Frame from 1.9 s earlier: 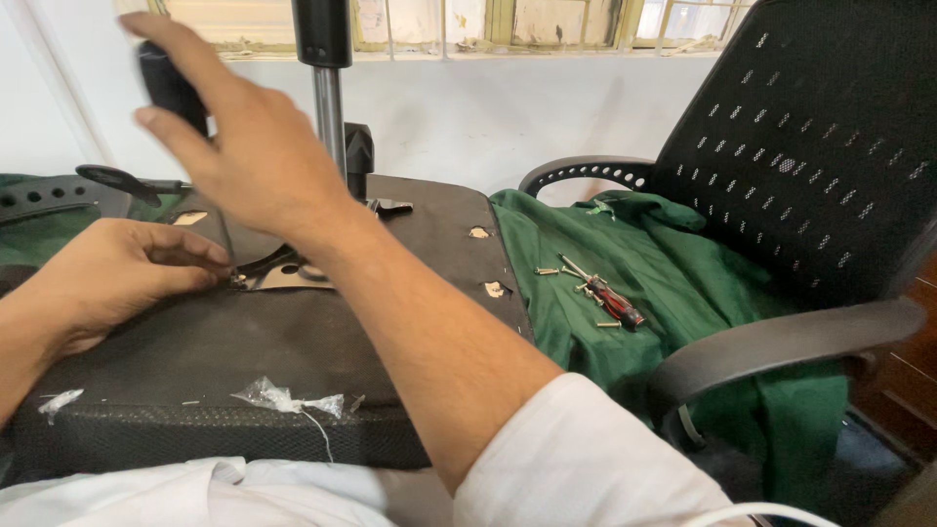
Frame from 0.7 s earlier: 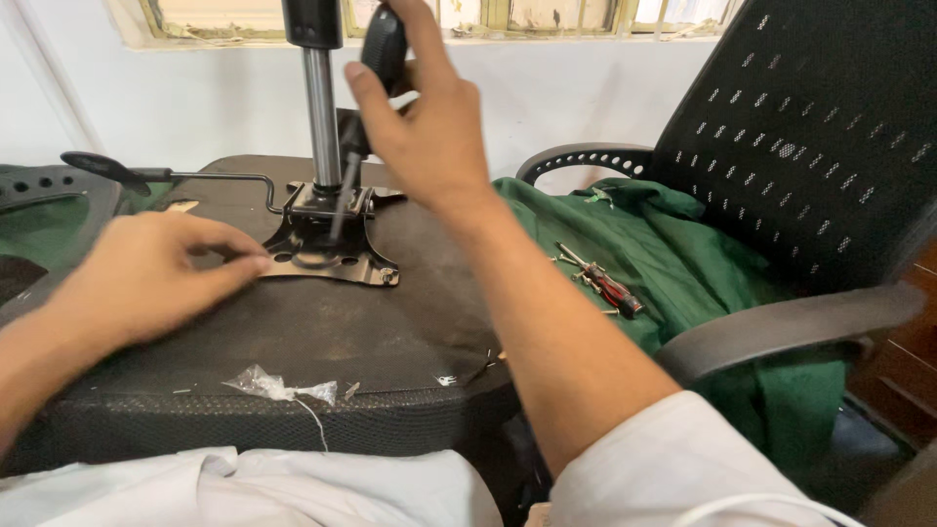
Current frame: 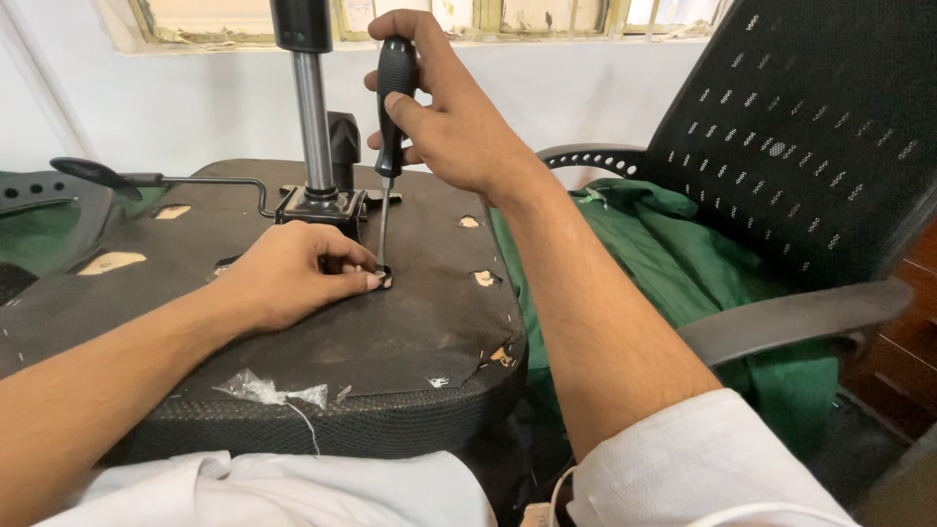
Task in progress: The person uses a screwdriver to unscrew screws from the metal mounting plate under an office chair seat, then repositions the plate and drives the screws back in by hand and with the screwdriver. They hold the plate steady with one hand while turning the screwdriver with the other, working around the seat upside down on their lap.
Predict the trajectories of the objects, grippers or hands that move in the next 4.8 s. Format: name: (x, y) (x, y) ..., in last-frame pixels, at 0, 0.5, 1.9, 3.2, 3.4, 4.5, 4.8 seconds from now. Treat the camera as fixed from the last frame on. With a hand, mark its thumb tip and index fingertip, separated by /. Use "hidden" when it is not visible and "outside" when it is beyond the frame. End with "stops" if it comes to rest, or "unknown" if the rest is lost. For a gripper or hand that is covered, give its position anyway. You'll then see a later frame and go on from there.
black-handled screwdriver: (391, 139) (387, 138) (370, 144) (353, 153) (356, 150) (371, 146) (374, 145)
right hand: (393, 103)/(378, 30) (390, 106)/(372, 29) (357, 115)/(339, 26) (335, 138)/(315, 32) (340, 130)/(321, 32) (356, 107)/(327, 11) (382, 95)/(345, 24)

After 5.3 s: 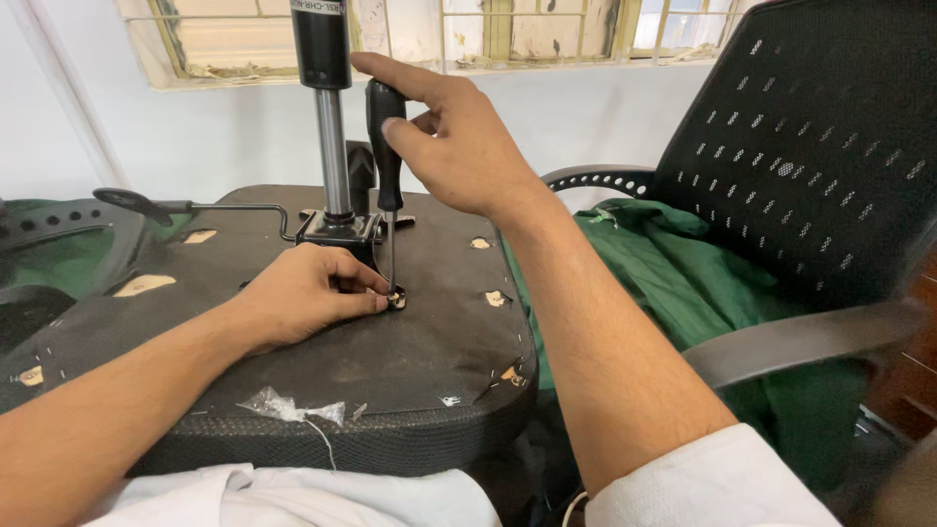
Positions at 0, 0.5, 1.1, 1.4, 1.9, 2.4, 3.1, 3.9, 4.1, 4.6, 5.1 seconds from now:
right hand: (399, 134)/(358, 58) (377, 131)/(359, 65) (365, 126)/(366, 75) (381, 124)/(354, 64) (387, 123)/(347, 51) (384, 110)/(358, 61) (396, 114)/(359, 63) (395, 123)/(355, 66) (367, 127)/(347, 79) (387, 124)/(353, 68) (379, 127)/(351, 71)

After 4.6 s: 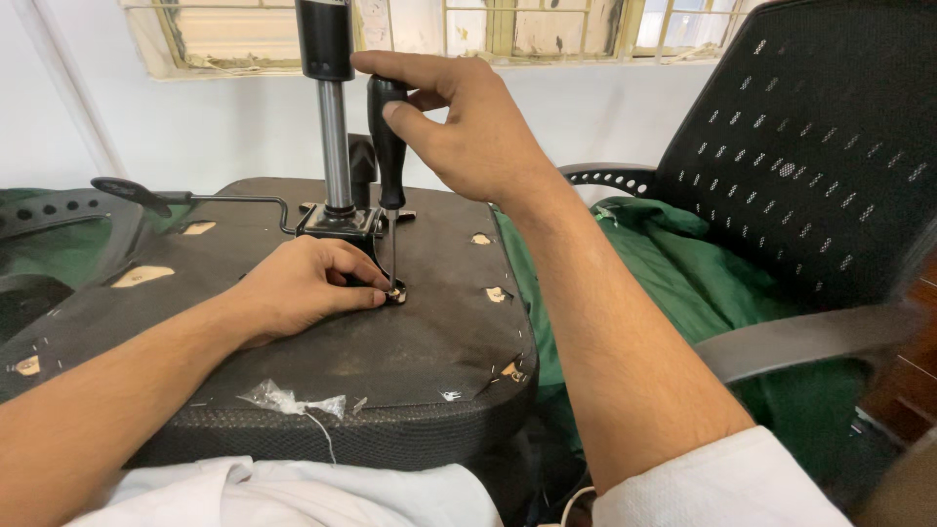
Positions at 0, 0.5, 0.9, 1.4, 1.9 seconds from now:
right hand: (392, 116)/(358, 59) (383, 119)/(355, 62) (364, 131)/(353, 81) (383, 126)/(357, 68) (365, 132)/(357, 79)

